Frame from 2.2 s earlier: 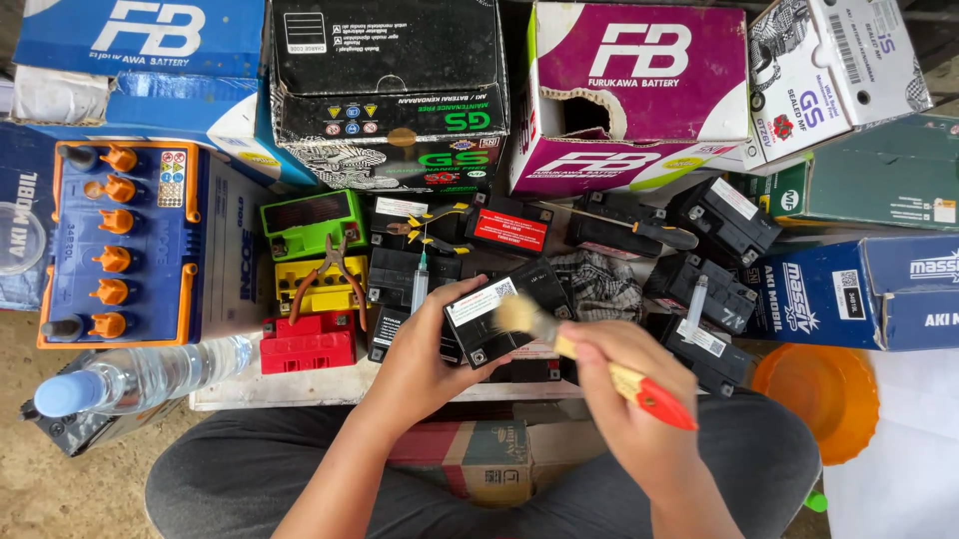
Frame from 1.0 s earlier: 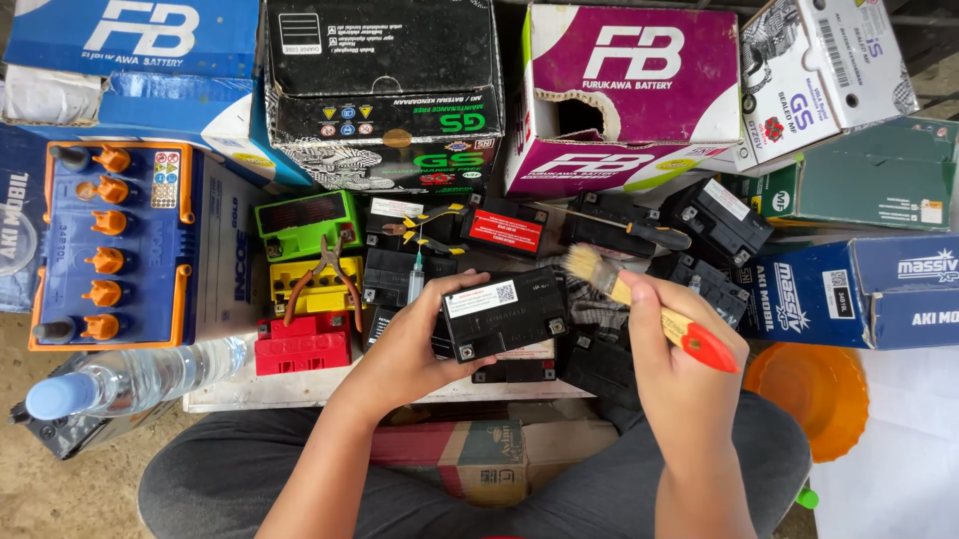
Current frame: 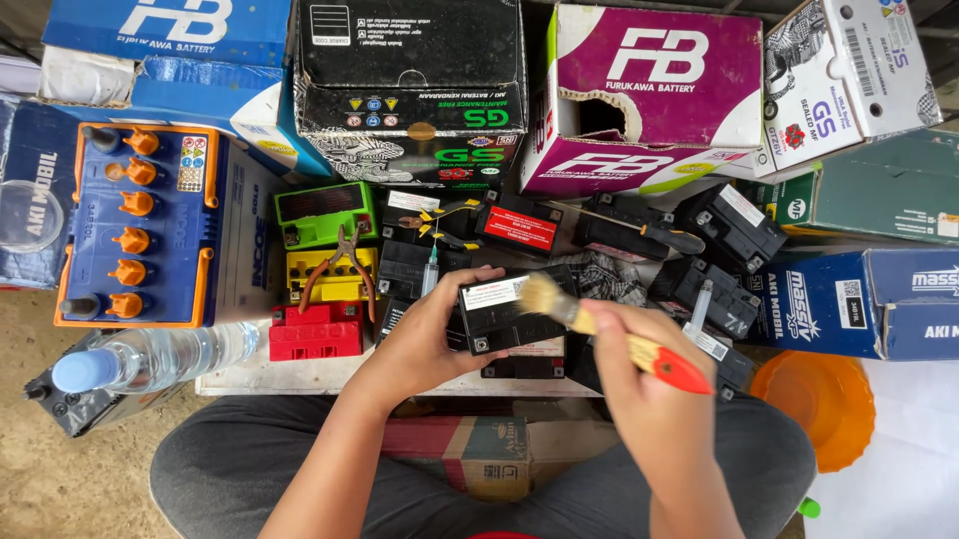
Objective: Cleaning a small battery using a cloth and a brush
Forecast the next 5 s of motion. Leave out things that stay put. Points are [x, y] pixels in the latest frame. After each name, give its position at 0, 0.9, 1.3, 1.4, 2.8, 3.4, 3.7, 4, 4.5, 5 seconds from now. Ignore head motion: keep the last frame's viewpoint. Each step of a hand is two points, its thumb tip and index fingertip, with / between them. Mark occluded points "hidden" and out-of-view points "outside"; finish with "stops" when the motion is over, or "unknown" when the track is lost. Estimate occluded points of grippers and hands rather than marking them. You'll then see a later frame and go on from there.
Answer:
paintbrush with red-tipped wooden handle: [614, 334] [582, 341] [663, 337] [624, 345] [648, 363] [550, 416] [536, 458] [515, 436] [556, 424] [624, 405]
left hand: [503, 358]/[495, 274] [505, 378]/[467, 252] [477, 322]/[478, 262] [480, 322]/[484, 266] [485, 318]/[488, 258] [485, 319]/[493, 261] [485, 319]/[494, 261] stops
right hand: [607, 322]/[592, 306] [570, 330]/[551, 312] [661, 322]/[636, 306] [620, 333]/[592, 315] [647, 354]/[619, 335] [524, 421]/[524, 396] [510, 464]/[507, 441] [496, 437]/[491, 419] [537, 427]/[531, 398] [619, 395]/[595, 381]

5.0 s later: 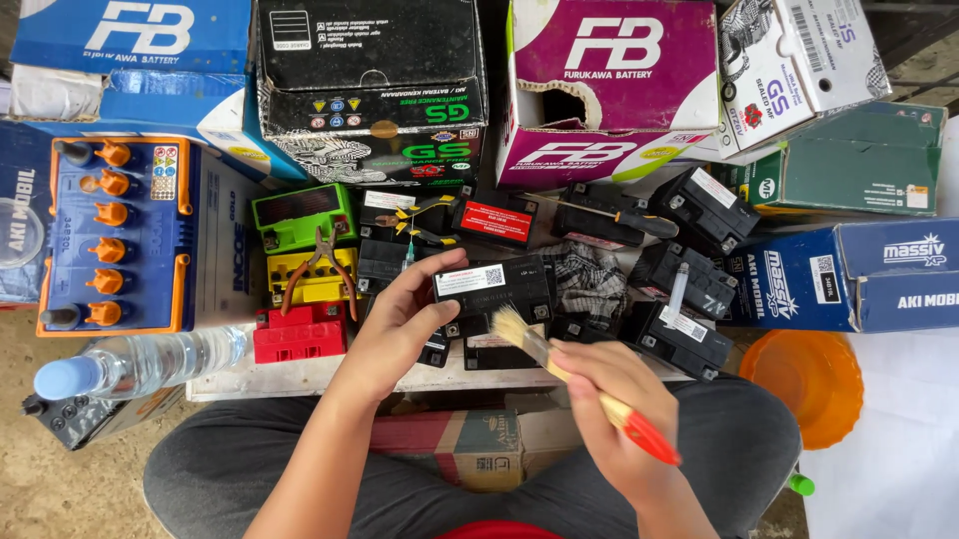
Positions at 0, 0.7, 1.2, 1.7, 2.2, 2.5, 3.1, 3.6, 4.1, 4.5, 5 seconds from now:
paintbrush with red-tipped wooden handle: [581, 383] [587, 338] [565, 364] [556, 365] [608, 314] [596, 300] [574, 304] [609, 296] [652, 295] [644, 302] [637, 302]
left hand: [454, 306]/[464, 254] [454, 309]/[464, 258] [453, 307]/[463, 258] [454, 307]/[464, 258] [452, 307]/[458, 252] [450, 309]/[453, 250] [452, 306]/[451, 256] [451, 307]/[447, 256] [451, 312]/[466, 248] [526, 361]/[509, 234] [519, 335]/[524, 253]
right hand: [577, 374]/[554, 362] [578, 329]/[562, 315] [556, 354]/[535, 341] [545, 351]/[523, 344] [606, 297]/[577, 295] [591, 282]/[564, 273] [568, 293]/[545, 279] [607, 285]/[583, 269] [653, 279]/[627, 269] [637, 290]/[621, 283] [642, 288]/[617, 281]

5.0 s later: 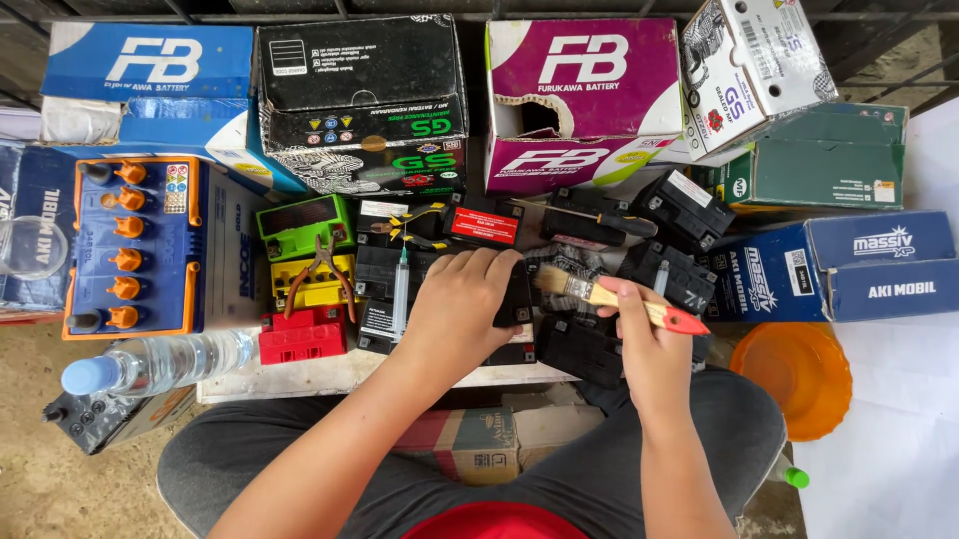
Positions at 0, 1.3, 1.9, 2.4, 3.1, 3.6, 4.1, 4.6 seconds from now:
paintbrush with red-tipped wooden handle: [620, 299] [621, 317] [570, 310] [466, 335] [461, 388] [445, 365] [447, 341] [452, 331]
left hand: [512, 334]/[513, 256] [479, 332]/[462, 250] [475, 337]/[444, 238] [492, 342]/[386, 279] [528, 323]/[419, 291] [451, 316]/[428, 287] [451, 312]/[426, 279] [465, 310]/[427, 279]
right hand: [624, 286]/[602, 280] [622, 300]/[596, 293] [572, 295]/[542, 296] [452, 356]/[438, 321] [439, 401]/[434, 369] [426, 379]/[418, 340] [429, 353]/[425, 315] [431, 344]/[432, 307]

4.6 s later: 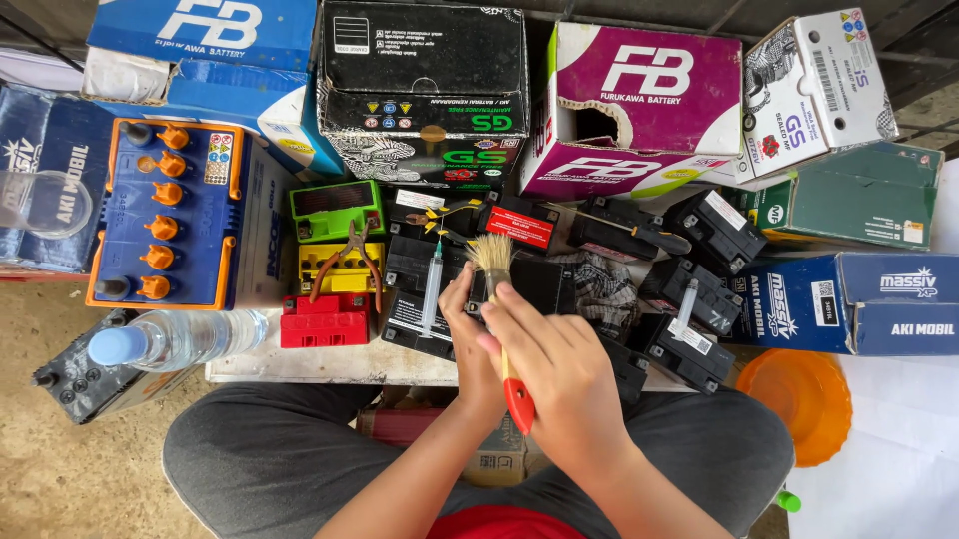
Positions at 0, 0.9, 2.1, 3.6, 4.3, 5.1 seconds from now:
paintbrush with red-tipped wooden handle: [505, 332] [499, 370] [577, 354] [582, 311] [589, 331] [622, 367]
left hand: [503, 311]/[467, 276] [547, 326]/[466, 281] [543, 331]/[481, 249] [520, 336]/[488, 240] stops
right hand: [482, 344]/[488, 306] [478, 379]/[481, 342] [566, 365]/[547, 344] [582, 297]/[564, 284] [576, 327]/[566, 306] [603, 367]/[594, 343]

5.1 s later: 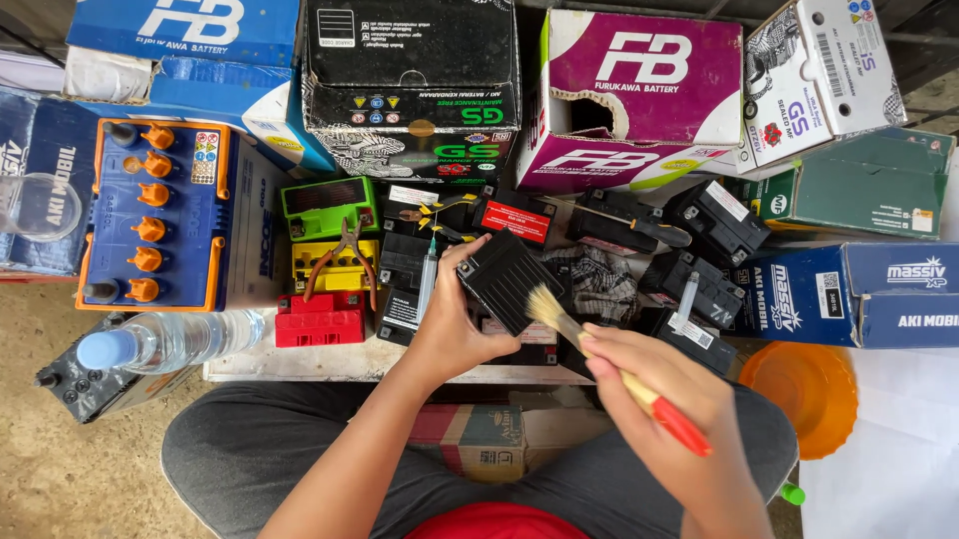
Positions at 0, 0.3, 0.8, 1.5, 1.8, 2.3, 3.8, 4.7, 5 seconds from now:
paintbrush with red-tipped wooden handle: [614, 368] [568, 331] [561, 348] [538, 334] [586, 370] [568, 332] [631, 370] [573, 313] [608, 359]
right hand: [596, 368]/[586, 344] [544, 341]/[536, 312] [539, 365]/[531, 328] [521, 347]/[515, 316] [567, 370]/[557, 351] [553, 329]/[537, 312] [613, 358]/[598, 348] [562, 310]/[553, 290] [594, 350]/[579, 330]

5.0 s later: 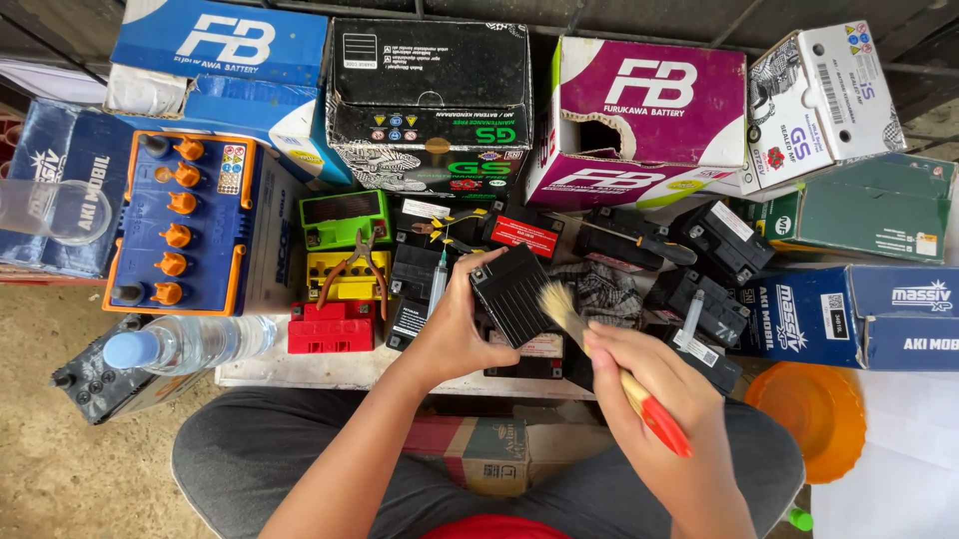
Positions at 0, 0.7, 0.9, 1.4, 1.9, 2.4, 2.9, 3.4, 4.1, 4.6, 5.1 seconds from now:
paintbrush with red-tipped wooden handle: [614, 368] [594, 383] [568, 349] [587, 384] [563, 350] [557, 342] [642, 376] [622, 367] [605, 373] [570, 388] [560, 393]
right hand: [601, 359]/[586, 340] [581, 373]/[567, 356] [551, 341]/[546, 320] [574, 374]/[564, 355] [548, 344]/[540, 323] [540, 336]/[537, 315] [627, 356]/[612, 343] [603, 358]/[591, 343] [585, 357]/[573, 342] [548, 384]/[541, 367] [541, 390]/[535, 368]

